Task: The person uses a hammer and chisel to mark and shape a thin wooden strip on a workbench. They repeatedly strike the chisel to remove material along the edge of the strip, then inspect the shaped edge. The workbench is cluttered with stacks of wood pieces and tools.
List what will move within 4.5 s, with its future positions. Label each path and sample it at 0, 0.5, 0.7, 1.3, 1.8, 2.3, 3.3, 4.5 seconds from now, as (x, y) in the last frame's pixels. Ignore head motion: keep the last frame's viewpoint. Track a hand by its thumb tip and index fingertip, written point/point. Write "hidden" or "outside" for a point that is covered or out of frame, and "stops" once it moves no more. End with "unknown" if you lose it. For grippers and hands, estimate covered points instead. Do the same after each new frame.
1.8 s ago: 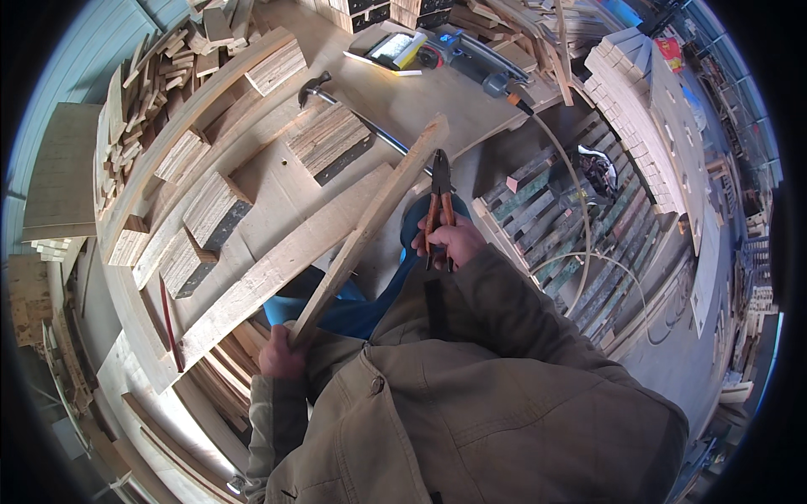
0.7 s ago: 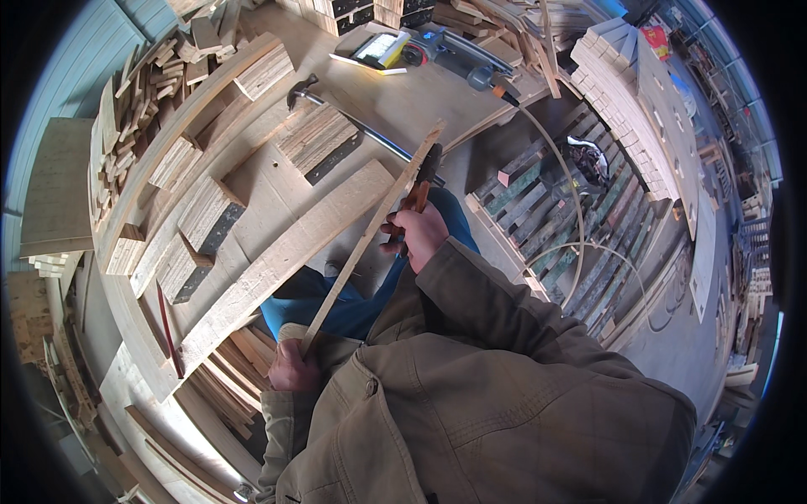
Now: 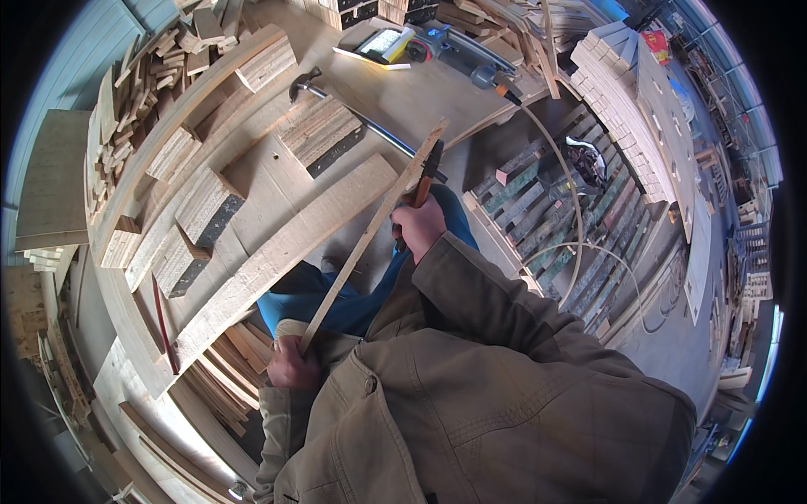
orange-handled pliers: (421, 188) (425, 188) (431, 192) (429, 188) (428, 186) (441, 188) (432, 192) (428, 183)
left hand: (307, 345)/(297, 343) (313, 346)/(304, 336) (320, 342)/(308, 335) stops
right hand: (395, 212)/(403, 198) (397, 219)/(405, 204) (402, 222)/(412, 209) (404, 221)/(415, 207) (405, 220)/(414, 204) (428, 227)/(431, 210) (411, 219)/(415, 206) (399, 208)/(405, 198)

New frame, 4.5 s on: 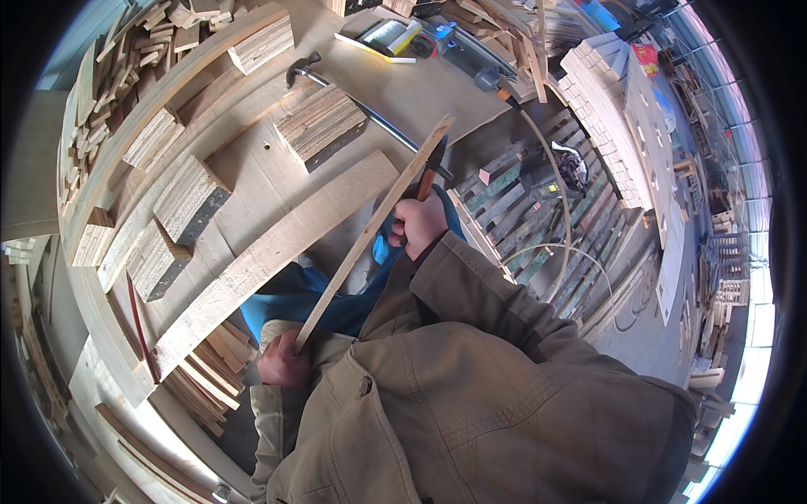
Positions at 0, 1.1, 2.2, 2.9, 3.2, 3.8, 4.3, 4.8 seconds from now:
thin wooden strip: (369, 231) (360, 225) (333, 245) (334, 247) (335, 245) (338, 247) (341, 252) (344, 226)
orange-handled pliers: (426, 183) (443, 213) (438, 215) (436, 210) (435, 210) (437, 210) (427, 226) (397, 236)
left hand: (308, 343)/(297, 336) (303, 339)/(287, 331) (266, 354)/(258, 344) (268, 355)/(260, 342) (269, 355)/(261, 342) (269, 357)/(260, 342) (272, 361)/(269, 347) (294, 344)/(283, 337)
right hand: (396, 208)/(401, 197) (438, 249)/(430, 233) (448, 239)/(447, 219) (449, 235)/(449, 219) (444, 235)/(449, 226) (435, 233)/(446, 227) (416, 244)/(424, 242) (386, 262)/(393, 261)

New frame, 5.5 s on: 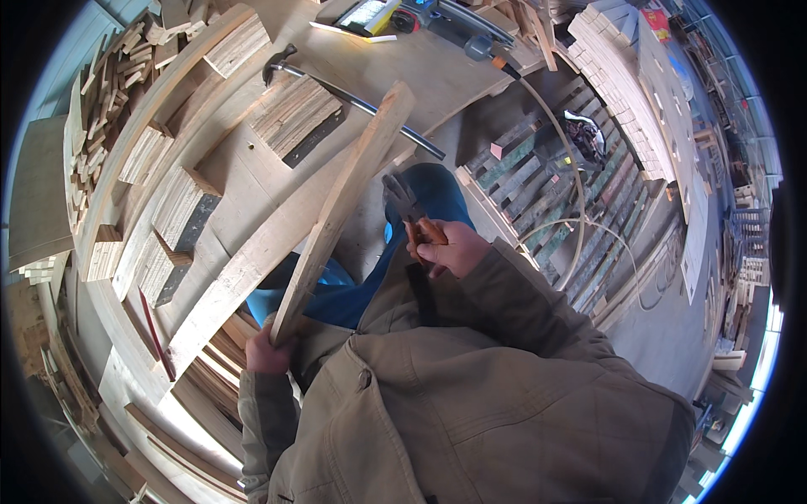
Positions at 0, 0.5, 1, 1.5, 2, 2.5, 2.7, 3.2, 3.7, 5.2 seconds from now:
thin wooden strip: (338, 208) (335, 210) (334, 209) (324, 227) stops
orange-handled pliers: (414, 222) (393, 230) (391, 229) (420, 192) (404, 204) (402, 210) (424, 167) (421, 170) (401, 199) (417, 178)
left hand: (294, 339)/(285, 322) (295, 339)/(284, 320) (295, 338)/(285, 319) (284, 353)/(282, 345) (287, 352)/(280, 341) (290, 352)/(279, 346) (290, 350)/(279, 343) stops
right hand: (421, 248)/(412, 237) (401, 256)/(384, 252) (400, 254)/(383, 250) (428, 241)/(414, 201) (417, 227)/(408, 197) (414, 219)/(403, 197) (443, 202)/(428, 171) (423, 206)/(414, 177) (411, 213)/(404, 196) (430, 205)/(418, 182)

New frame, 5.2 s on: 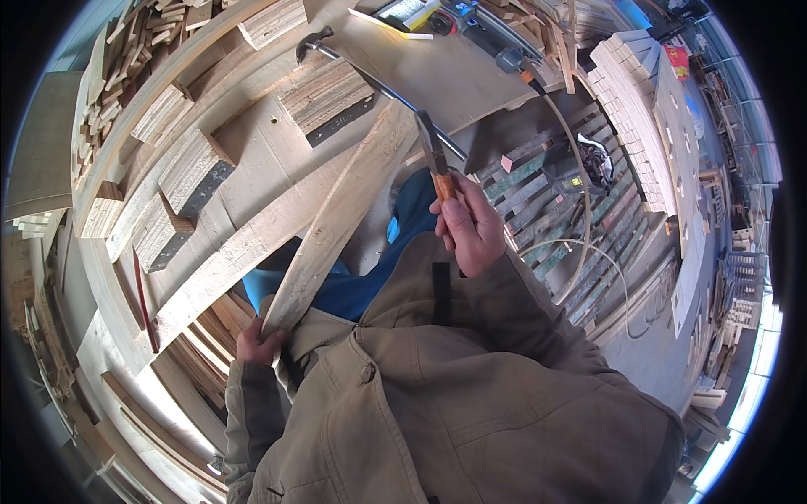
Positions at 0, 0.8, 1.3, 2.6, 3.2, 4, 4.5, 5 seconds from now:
thin wooden strip: (337, 217) (339, 216) (340, 217) (341, 216) (344, 217) (336, 193) (362, 192) (361, 190)
orange-handled pliers: (440, 174) (434, 184) (427, 193) (425, 196) (425, 209) (435, 206) (427, 213) (414, 220)
left hand: (281, 335)/(273, 323) (280, 334)/(273, 323) (280, 333)/(274, 323) (278, 331)/(272, 326) (280, 329)/(274, 326) (275, 316)/(268, 317) (295, 301)/(278, 308) (291, 306)/(277, 300)
right hand: (450, 201)/(439, 178) (446, 203)/(435, 189) (441, 210)/(428, 197) (439, 209)/(423, 203) (433, 222)/(422, 224) (435, 229)/(428, 218) (428, 237)/(422, 229) (411, 239)/(410, 235)

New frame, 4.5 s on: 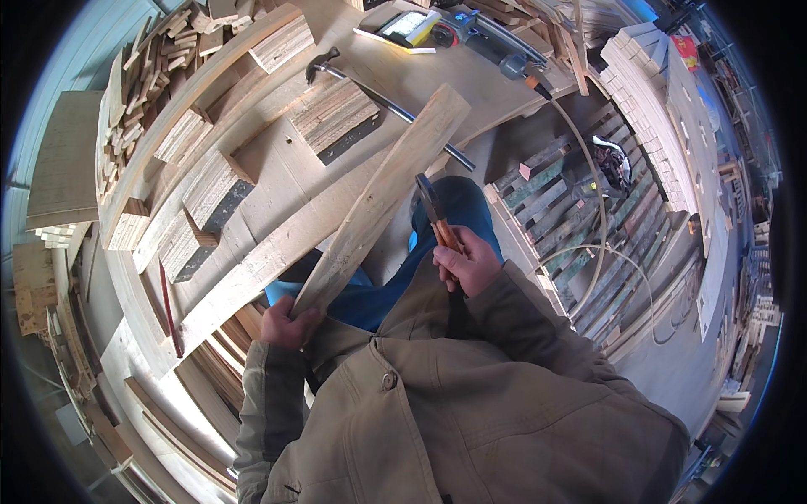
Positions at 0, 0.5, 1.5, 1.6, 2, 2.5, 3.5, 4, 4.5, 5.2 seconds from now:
thin wooden strip: (378, 205) (378, 204) (368, 225) (371, 227) (384, 228) (389, 234) (384, 235) (384, 234) (383, 226) (366, 214)
orange-handled pliers: (439, 224) (427, 232) (430, 232) (432, 233) (458, 227) stops
left hand: (315, 311)/(299, 318) (311, 316)/(298, 310) (274, 362)/(261, 365) (274, 359)/(262, 364) (291, 360)/(280, 359) (290, 359)/(276, 343) (291, 361)/(265, 335) (287, 360)/(266, 334) (289, 362)/(279, 336) (289, 370)/(295, 354)
right hand: (439, 248)/(435, 240) (424, 250)/(424, 247) (425, 256)/(424, 246) (429, 257)/(428, 247) (449, 243)/(448, 242) stops

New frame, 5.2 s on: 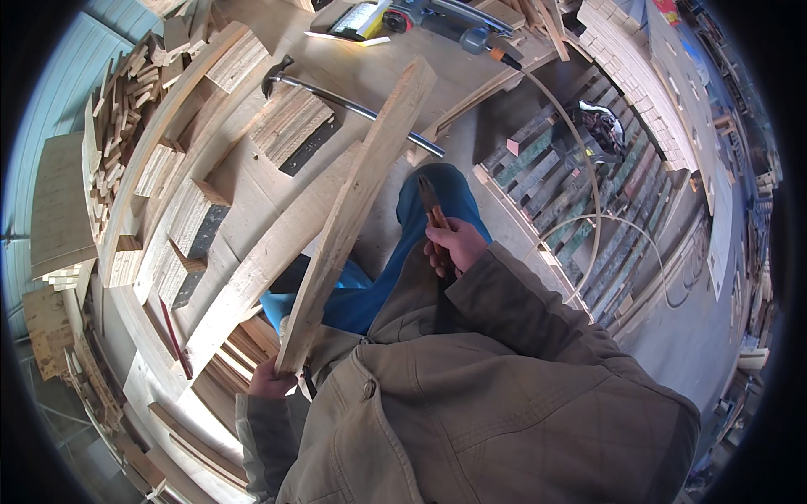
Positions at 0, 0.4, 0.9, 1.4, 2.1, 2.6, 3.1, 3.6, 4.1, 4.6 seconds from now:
thin wooden strip: (349, 214) (349, 211) (347, 202) (356, 191) (361, 189) (366, 186) (371, 187) (379, 181) stops
orange-handled pliers: (435, 215) (435, 215) (436, 216) (437, 216) (432, 219) (420, 222) (417, 223) (413, 216) (405, 214) (400, 211)
left hand: (293, 379)/(297, 362) (299, 374)/(298, 360) (295, 364)/(294, 344) (305, 348)/(299, 329) (299, 336)/(290, 321) (311, 335)/(302, 325) (320, 331)/(309, 320) (325, 327)/(314, 315) stops
right hand: (429, 230)/(429, 232) (430, 231)/(429, 232) (431, 230)/(430, 231) (431, 230)/(430, 232) (430, 247)/(425, 231) (429, 265)/(413, 231) (427, 267)/(409, 231) (419, 264)/(404, 225) (403, 256)/(395, 226) (388, 247)/(388, 219)

